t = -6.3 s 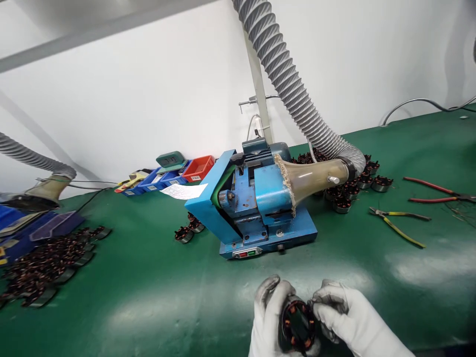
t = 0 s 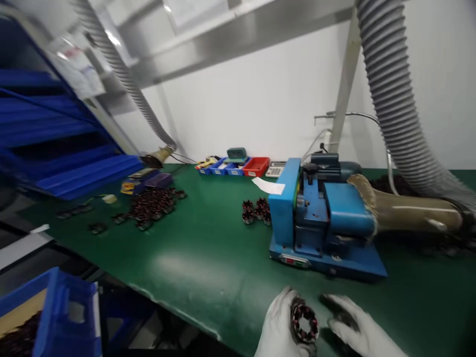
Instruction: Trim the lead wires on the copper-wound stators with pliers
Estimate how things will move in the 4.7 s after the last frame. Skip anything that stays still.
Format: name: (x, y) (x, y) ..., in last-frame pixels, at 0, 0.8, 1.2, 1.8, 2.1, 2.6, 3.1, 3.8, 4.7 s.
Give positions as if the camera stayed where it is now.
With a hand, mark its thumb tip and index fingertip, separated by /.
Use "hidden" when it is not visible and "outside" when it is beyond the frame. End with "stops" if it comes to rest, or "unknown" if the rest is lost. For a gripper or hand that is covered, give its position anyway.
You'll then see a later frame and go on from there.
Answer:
copper-wound ring stator: (304, 323) (335, 337) (334, 334) (331, 334) (334, 338) (332, 343) (340, 347) (344, 348) (351, 348)
left hand: (299, 352)/(295, 296) outside/(327, 307) (332, 350)/(330, 308) (330, 353)/(326, 313) outside/(321, 301) (333, 354)/(328, 307) outside/(332, 296) (336, 353)/(350, 347) (342, 344)/(354, 346)
right hand: (330, 323)/(321, 302) (346, 324)/(336, 302) (401, 309)/(398, 307) (377, 339)/(374, 346) (370, 337)/(350, 319) (353, 340)/(332, 330) outside/(333, 319) (353, 334)/outside (378, 351)/(362, 342)

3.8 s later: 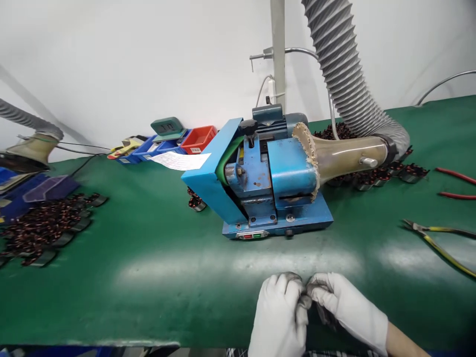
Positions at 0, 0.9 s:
right hand: (306, 287)/(317, 301) (326, 293)/(314, 292)

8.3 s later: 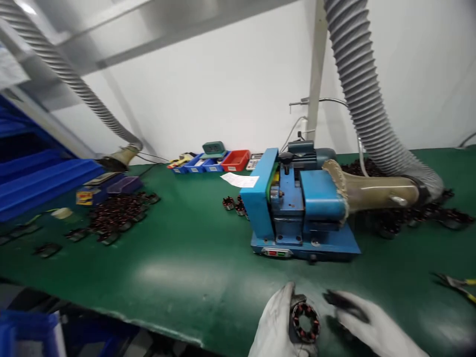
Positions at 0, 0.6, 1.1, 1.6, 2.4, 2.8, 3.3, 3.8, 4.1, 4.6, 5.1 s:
copper-wound ring stator: (304, 322) (318, 326) (320, 333) (319, 333) (315, 323) (311, 323) (323, 324) (327, 330) (326, 329) (326, 327) (316, 331)
left hand: (296, 346)/(287, 284) outside/(306, 288) (304, 350)/(309, 298) (306, 348)/(307, 296) (319, 339)/(312, 293) (307, 338)/(298, 295) (332, 351)/(333, 293) (317, 334)/(328, 324) (320, 326)/(329, 330) (321, 331)/(326, 312) (328, 346)/(314, 307)
right hand: (327, 307)/(319, 297) (333, 298)/(336, 307) (319, 322)/(314, 322) (322, 324)/(330, 318) unknown

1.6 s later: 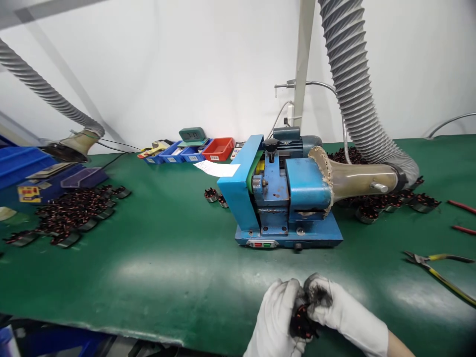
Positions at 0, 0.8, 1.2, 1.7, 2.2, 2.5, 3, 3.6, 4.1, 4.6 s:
copper-wound ring stator: (301, 319) (298, 310) (294, 310) (305, 310) (309, 316) (308, 314) (308, 312) (298, 319) (300, 322) (304, 319)
left hand: (289, 333)/(291, 285) (301, 324)/(295, 281) (290, 324)/(282, 285) (313, 334)/(316, 280) (300, 320)/(310, 310) (303, 313)/(311, 315) (304, 317)/(309, 299) (310, 331)/(297, 295) outside outside/(314, 344)

